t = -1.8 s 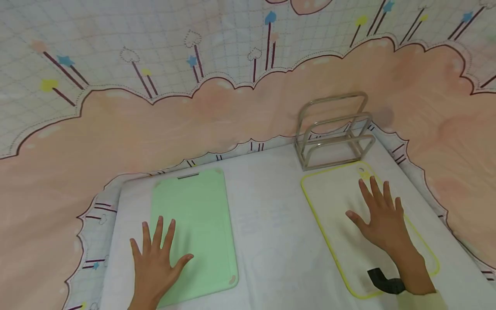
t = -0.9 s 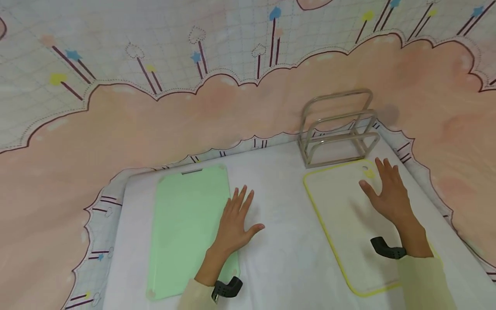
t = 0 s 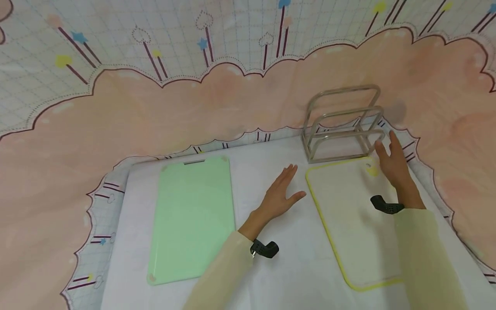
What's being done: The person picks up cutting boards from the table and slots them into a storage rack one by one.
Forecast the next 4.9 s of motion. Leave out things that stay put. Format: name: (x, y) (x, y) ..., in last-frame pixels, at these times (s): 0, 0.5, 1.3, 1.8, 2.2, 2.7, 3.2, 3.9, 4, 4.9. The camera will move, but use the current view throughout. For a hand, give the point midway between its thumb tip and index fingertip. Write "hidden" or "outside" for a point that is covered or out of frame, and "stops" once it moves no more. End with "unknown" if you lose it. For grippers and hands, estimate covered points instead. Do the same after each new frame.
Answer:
metal wire rack: (342, 126) (342, 125) (331, 128) (323, 129) (315, 132) (308, 133) (303, 134) (293, 138) (291, 138) (277, 149)
left hand: (296, 179) (310, 161) (309, 150) (301, 154) unknown
right hand: (380, 136) (374, 128) (358, 133) (349, 136) (341, 137) (334, 139) (329, 140) (320, 140) (318, 141) (306, 150)

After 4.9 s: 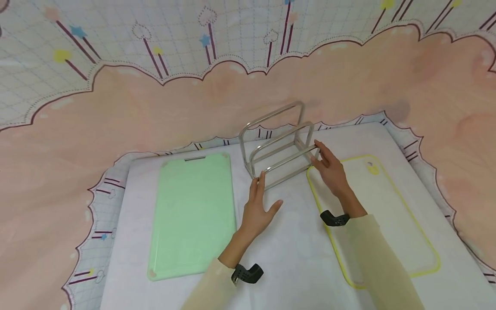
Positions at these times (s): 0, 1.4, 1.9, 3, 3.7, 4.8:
metal wire rack: (279, 147) (268, 160) stops
left hand: (267, 186) (243, 194) (241, 194) (227, 195) (145, 216) (149, 208)
right hand: (309, 149) (295, 174) (295, 176) (290, 188) (227, 226) (229, 219)

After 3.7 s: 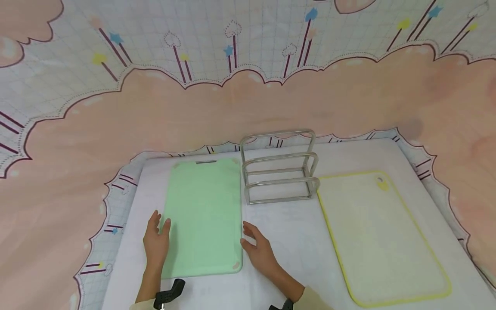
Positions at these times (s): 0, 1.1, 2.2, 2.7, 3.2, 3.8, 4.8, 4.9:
green cutting board: (203, 215) (203, 215) (201, 219) (198, 216) (193, 209) (191, 201) (174, 179) (174, 178)
left hand: (158, 214) (161, 207) (156, 213) (152, 211) (145, 206) (142, 202) (127, 193) (127, 192)
right hand: (236, 229) (238, 222) (237, 221) (233, 218) (231, 211) (230, 205) (226, 195) (226, 193)

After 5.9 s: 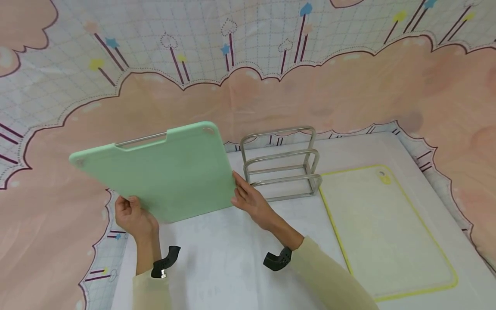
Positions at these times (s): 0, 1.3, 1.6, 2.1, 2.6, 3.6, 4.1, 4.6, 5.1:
green cutting board: (169, 173) (171, 168) (168, 159) (177, 149) (189, 144) (210, 137) (226, 135) (230, 132) (238, 128)
left hand: (126, 191) (130, 195) (127, 187) (138, 177) (151, 172) (173, 166) (181, 161) (187, 160) (197, 157)
right hand: (228, 184) (225, 164) (227, 156) (235, 146) (246, 142) (266, 139) (278, 138) (284, 135) (293, 131)

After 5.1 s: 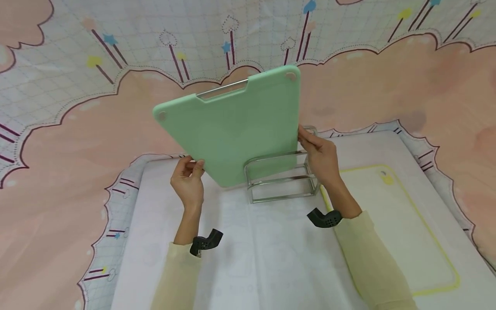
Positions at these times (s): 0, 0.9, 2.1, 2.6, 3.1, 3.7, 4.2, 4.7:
green cutting board: (239, 128) (263, 123) (281, 123) (282, 124) (283, 124) (284, 124) (283, 121) (281, 116)
left hand: (196, 158) (214, 153) (229, 147) (229, 146) (230, 148) (231, 146) (232, 143) (231, 137)
right hand: (294, 132) (314, 129) (329, 131) (330, 132) (331, 132) (332, 132) (330, 129) (324, 124)

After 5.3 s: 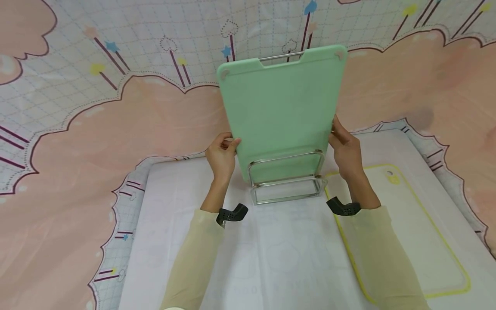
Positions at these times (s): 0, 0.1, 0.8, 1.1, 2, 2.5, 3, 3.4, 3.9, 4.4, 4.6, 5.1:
left hand: (233, 136) (233, 136) (233, 148) (239, 159) (324, 211) (334, 221) (338, 226) (342, 225) (344, 229) (343, 221) (345, 220) (348, 214)
right hand: (325, 124) (326, 124) (328, 135) (337, 141) (403, 189) (424, 207) (423, 211) (418, 207) (419, 205) (428, 204) (432, 202) (440, 196)

